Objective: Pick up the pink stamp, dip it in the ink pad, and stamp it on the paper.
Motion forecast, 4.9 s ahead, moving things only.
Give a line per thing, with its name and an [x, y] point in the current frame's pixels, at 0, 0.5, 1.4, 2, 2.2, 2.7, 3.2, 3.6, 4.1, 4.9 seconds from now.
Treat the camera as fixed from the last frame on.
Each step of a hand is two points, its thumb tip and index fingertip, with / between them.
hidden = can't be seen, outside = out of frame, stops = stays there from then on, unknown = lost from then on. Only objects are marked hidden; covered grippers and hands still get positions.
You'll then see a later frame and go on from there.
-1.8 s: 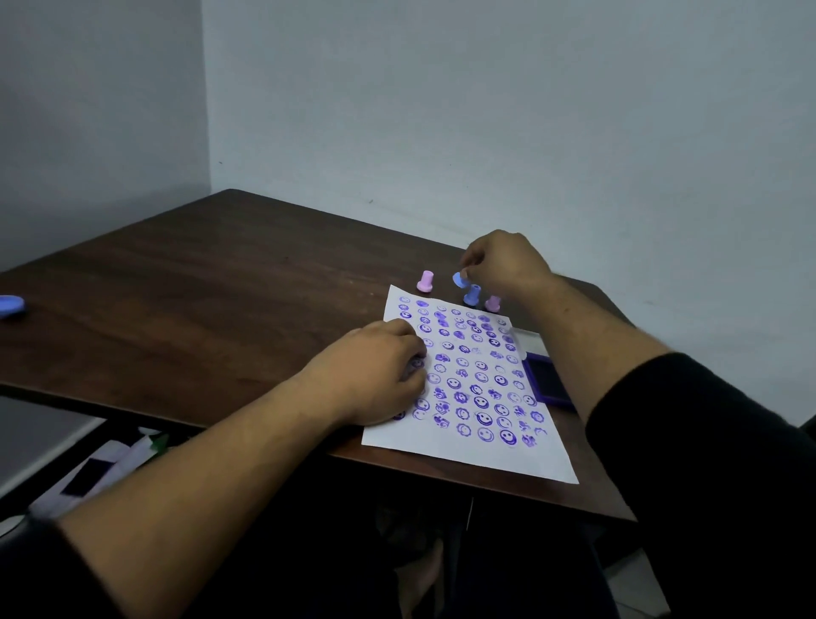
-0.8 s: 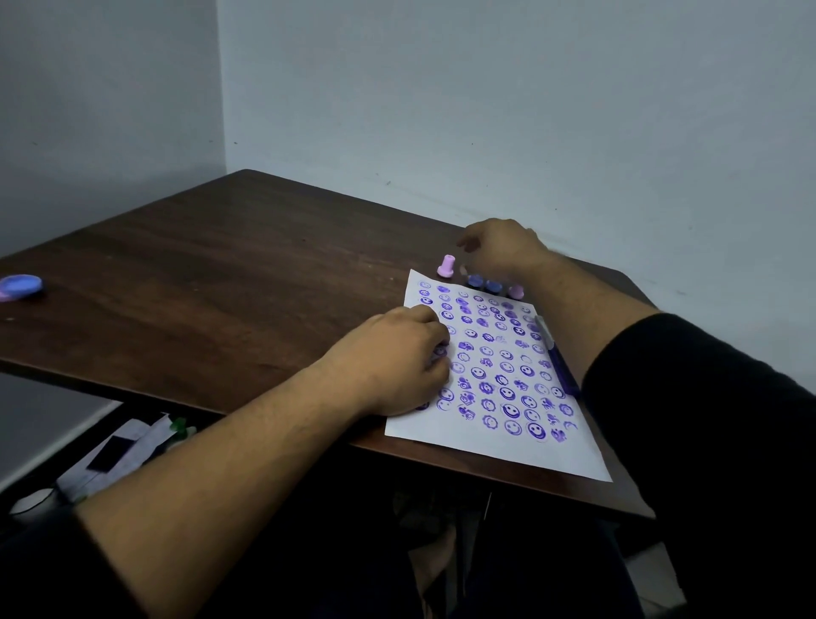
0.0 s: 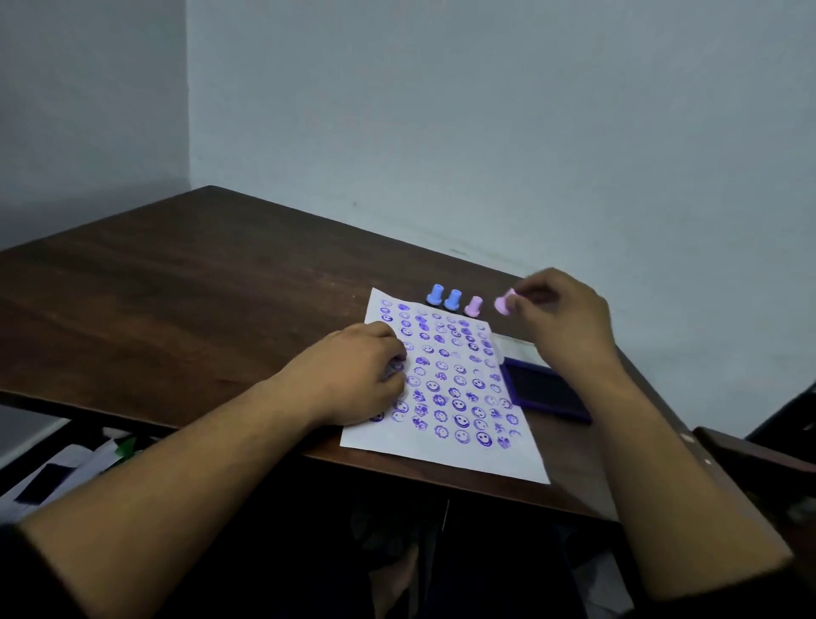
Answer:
pink stamp: [505, 303] [550, 385] [550, 385] [554, 410] [541, 435] [537, 442] [533, 444] [542, 444] [563, 399] [439, 273]
right hand: [513, 299]/[516, 298] [548, 379]/[552, 379] [549, 378]/[554, 380] [551, 411]/[561, 404] [540, 435]/[550, 427] [535, 440]/[546, 436] [535, 442]/[544, 441] [562, 446]/[545, 440] [562, 397]/[570, 394] [444, 273]/[443, 265]

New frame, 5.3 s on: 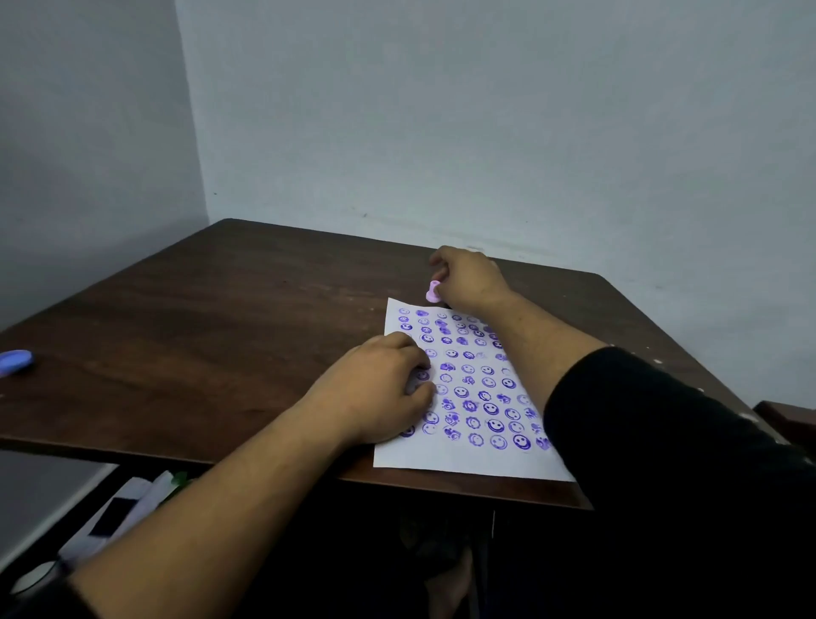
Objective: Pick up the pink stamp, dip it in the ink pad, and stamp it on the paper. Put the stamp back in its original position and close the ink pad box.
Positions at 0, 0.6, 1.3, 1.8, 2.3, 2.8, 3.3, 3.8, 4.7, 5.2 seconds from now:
ink pad box: [603, 384] [603, 384] [603, 384] [603, 384] [623, 377] [624, 381] [624, 388] [631, 390] [614, 370] [503, 376]
right hand: [439, 290]/[432, 265] [438, 293]/[435, 268] [533, 289]/[537, 275] [607, 348]/[613, 366] [612, 352]/[607, 358] [606, 364]/[602, 343] [614, 386]/[606, 371] [613, 383]/[592, 360] [586, 410]/[567, 339] [497, 409]/[484, 334]

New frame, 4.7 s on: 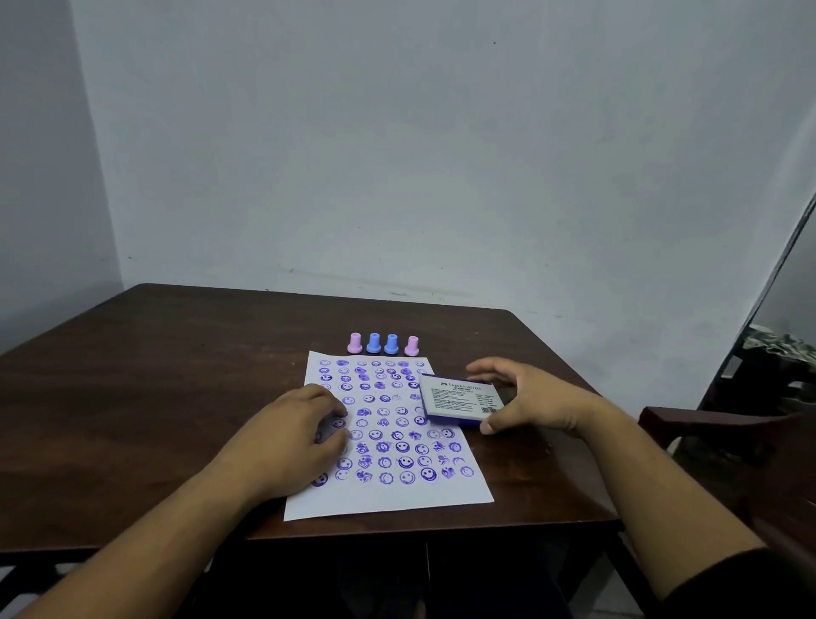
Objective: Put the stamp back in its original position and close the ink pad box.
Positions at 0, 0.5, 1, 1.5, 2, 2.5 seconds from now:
ink pad box: [460, 401] [384, 417] [380, 422] [383, 420] [373, 421] [374, 422]
left hand: [349, 427]/[349, 408] [333, 422]/[348, 404] [331, 417]/[340, 409] [355, 425]/[361, 383] [362, 438]/[373, 393] [363, 437]/[371, 391]
right hand: [485, 436]/[468, 373] [407, 446]/[394, 377] [399, 453]/[391, 386] [387, 433]/[383, 396] [382, 430]/[378, 392] [383, 430]/[378, 391]

